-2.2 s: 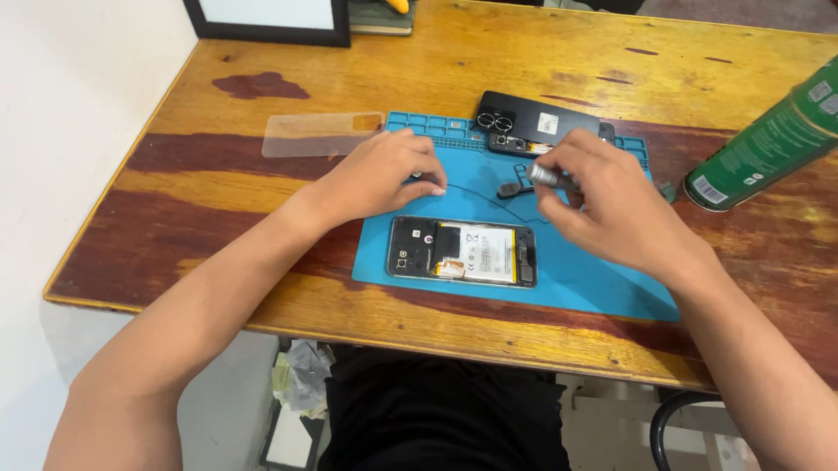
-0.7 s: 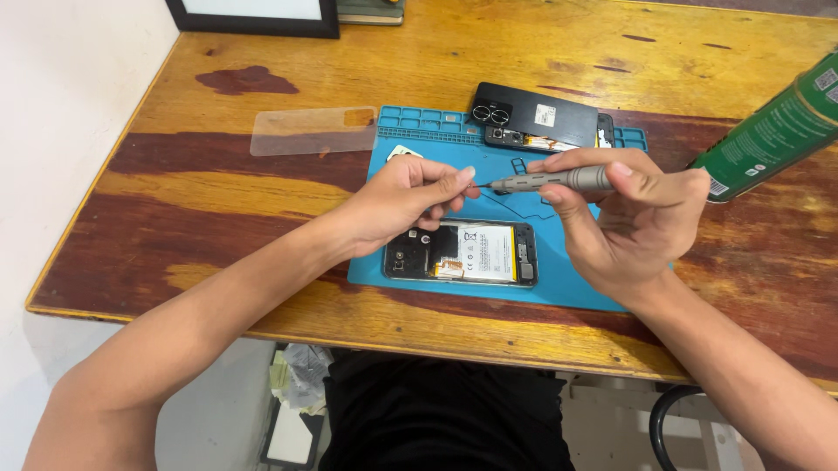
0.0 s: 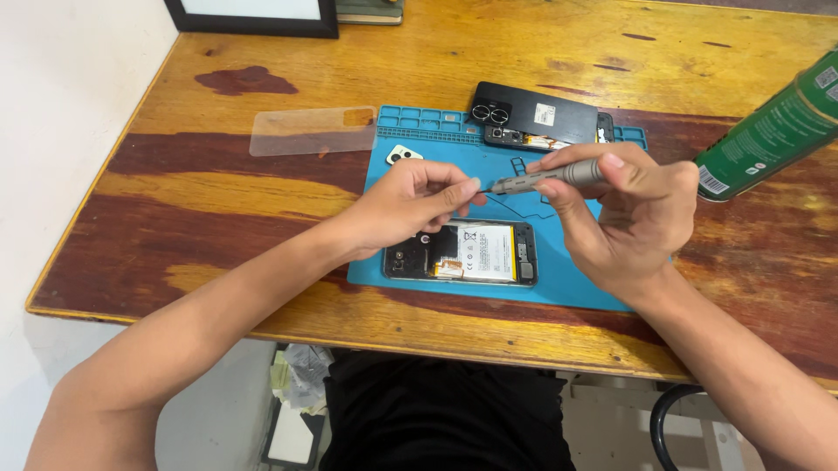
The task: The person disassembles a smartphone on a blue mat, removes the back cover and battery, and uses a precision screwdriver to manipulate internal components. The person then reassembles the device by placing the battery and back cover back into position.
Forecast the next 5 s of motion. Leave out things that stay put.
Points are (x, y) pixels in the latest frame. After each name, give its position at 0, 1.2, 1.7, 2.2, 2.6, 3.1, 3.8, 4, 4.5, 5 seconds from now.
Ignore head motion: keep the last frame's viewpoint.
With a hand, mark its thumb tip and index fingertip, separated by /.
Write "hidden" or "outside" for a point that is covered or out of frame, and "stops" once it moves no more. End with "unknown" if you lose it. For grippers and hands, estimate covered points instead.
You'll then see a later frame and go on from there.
gray precision screwdriver: (550, 178) (537, 182) (540, 180) (534, 177) (527, 182) (524, 180) (605, 121) (598, 125) (591, 127) (588, 128)
left hand: (475, 188)/(480, 209) (497, 299)/(515, 232) (496, 296)/(512, 213) (465, 166)/(474, 128) (466, 166)/(465, 158) (488, 157)/(480, 152) (511, 154)/(509, 172) (514, 157)/(512, 175) stops
right hand: (547, 180)/(606, 154) (523, 188)/(549, 162) (535, 188)/(552, 159) (530, 198)/(546, 169) (531, 203)/(531, 159) (522, 206)/(518, 138) (600, 126)/(676, 91) (593, 130)/(669, 85) (587, 131)/(657, 95) (585, 131)/(655, 88)

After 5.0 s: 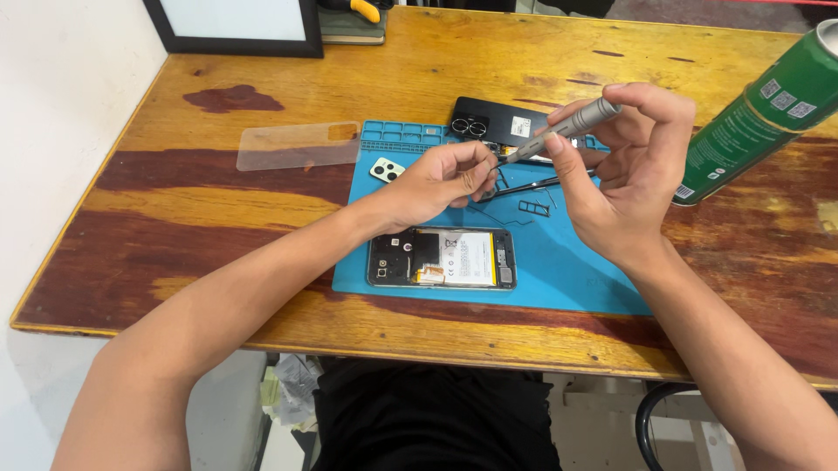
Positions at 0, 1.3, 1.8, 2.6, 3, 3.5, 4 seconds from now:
gray precision screwdriver: (557, 132) (538, 162) (577, 205) (565, 216) (553, 221) stops
left hand: (493, 167)/(491, 183) (510, 239)/(510, 229) (516, 263)/(516, 250) (519, 266)/(516, 253) (515, 270)/(515, 258) (493, 267)/(515, 262) (494, 265)/(515, 262)
right hand: (554, 136)/(613, 94) (534, 173)/(554, 108) (571, 210)/(619, 163) (555, 224)/(599, 187) (543, 228)/(572, 187) (542, 225)/(571, 185) (539, 230)/(565, 189)

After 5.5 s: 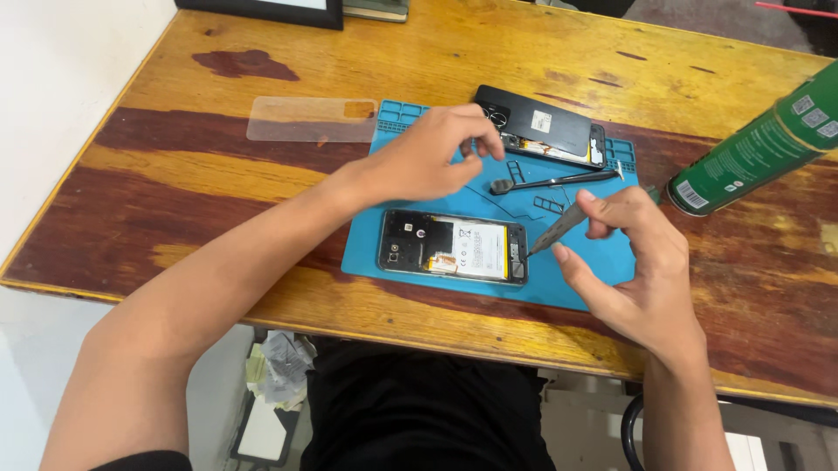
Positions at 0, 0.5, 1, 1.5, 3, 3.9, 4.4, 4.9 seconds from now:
gray precision screwdriver: (571, 221) (565, 224) (567, 226) (559, 231) (594, 87) (586, 93) stops
left hand: (476, 160)/(497, 159) (469, 151)/(478, 140) (476, 150)/(470, 149) (469, 143)/(472, 139) (476, 123)/(471, 137) (430, 278)/(441, 213) (502, 227)/(499, 204) (497, 219)/(489, 211)
right hand: (561, 250)/(582, 201) (557, 254)/(573, 203) (565, 248)/(584, 202) (553, 252)/(571, 209) (586, 95)/(634, 59) (576, 102)/(618, 64) (574, 103)/(615, 63) (574, 101)/(622, 62)

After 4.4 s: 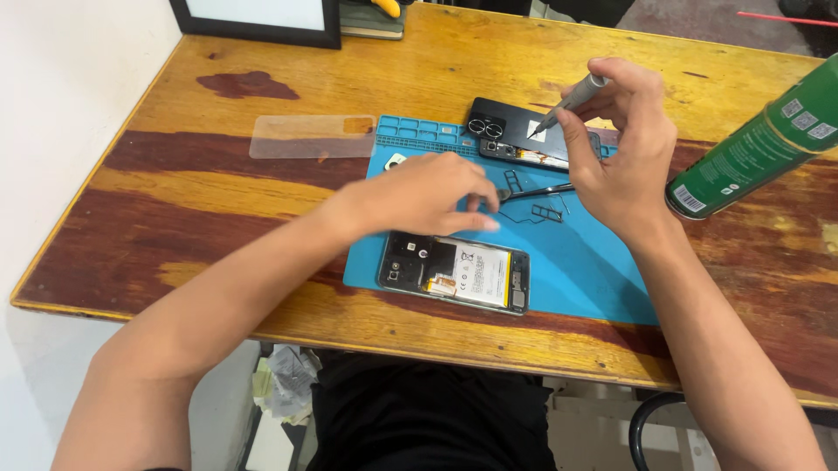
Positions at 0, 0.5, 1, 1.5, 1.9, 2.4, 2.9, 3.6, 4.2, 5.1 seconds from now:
gray precision screwdriver: (571, 102) (570, 103) (553, 119) (557, 120) (555, 126) (557, 126) (559, 124) (467, 183) (456, 194) (441, 197)
left hand: (498, 234)/(494, 212) (493, 226)/(486, 218) (475, 137)/(474, 161) (482, 129)/(474, 156) (482, 134)/(479, 155) (484, 136)/(481, 154) (487, 140)/(486, 157) (457, 182)/(424, 227) (453, 200)/(421, 239) (429, 116)/(407, 153)
right hand: (563, 111)/(599, 73) (563, 110)/(605, 72) (546, 124)/(598, 90) (550, 128)/(608, 96) (550, 135)/(615, 101) (550, 136)/(612, 102) (551, 134)/(615, 97) (469, 193)/(493, 144) (453, 211)/(466, 158) (448, 228)/(442, 162)

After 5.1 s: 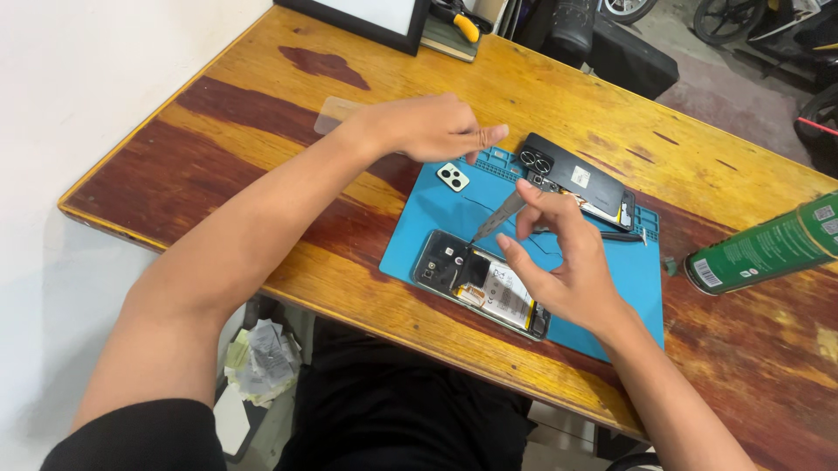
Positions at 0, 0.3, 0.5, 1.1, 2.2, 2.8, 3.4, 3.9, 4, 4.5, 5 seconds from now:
gray precision screwdriver: (504, 212) (505, 211) (504, 212) (508, 216) (681, 154) (591, 184) (590, 178) (588, 177) (587, 177) (586, 177) (625, 186)
black cleaning brush: hidden hidden hidden hidden (618, 214) (578, 122) (566, 211) stops
left hand: (505, 134)/(465, 164) (462, 180)/(461, 165) (442, 189)/(462, 167) (449, 183)/(452, 155) (540, 198)/(536, 188) (490, 104)/(489, 96) (442, 155)/(451, 148) (441, 153)/(441, 147) (439, 149)/(439, 148) (498, 158)/(481, 165) (536, 172)/(534, 185)
right hand: (500, 242)/(517, 180) (503, 243)/(523, 180) (498, 249)/(517, 181) (502, 247)/(527, 190) (665, 159)/(699, 117) (600, 215)/(568, 204) (589, 204)/(569, 184) (587, 202)/(568, 181) (586, 201)/(567, 180) (576, 197)/(595, 140) (609, 189)/(680, 181)

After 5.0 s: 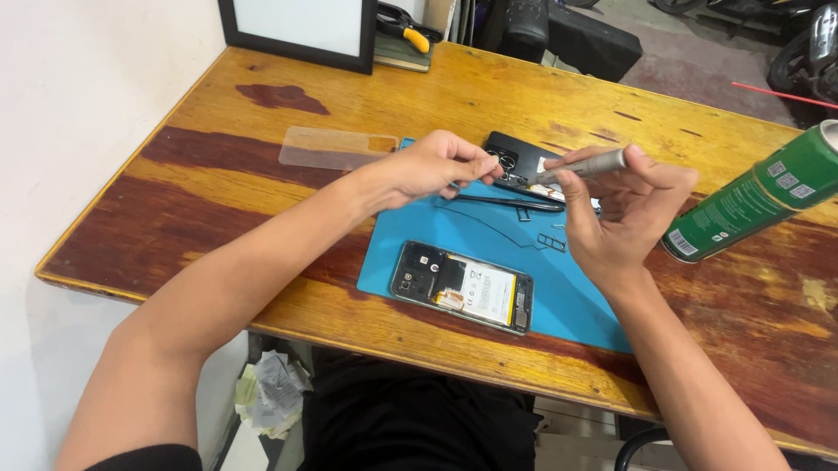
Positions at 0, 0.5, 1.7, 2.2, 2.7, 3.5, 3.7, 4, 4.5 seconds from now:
gray precision screwdriver: (576, 169) (563, 175) (569, 172) (563, 174) (557, 176) (562, 172) (563, 172) stops
left hand: (497, 166)/(499, 179) (507, 177)/(504, 200) (508, 179)/(510, 199) (488, 201)/(498, 201) (485, 196)/(489, 197) (492, 205)/(493, 200) (499, 202)/(496, 201) (498, 189)/(502, 196) (501, 183)/(498, 198)
right hand: (563, 174)/(623, 156) (556, 176)/(618, 165) (564, 172)/(622, 168) (562, 173)/(616, 174) (555, 174)/(608, 175) (561, 172)/(615, 173) (562, 171)/(617, 172) (565, 170)/(621, 173) (567, 171)/(625, 176)

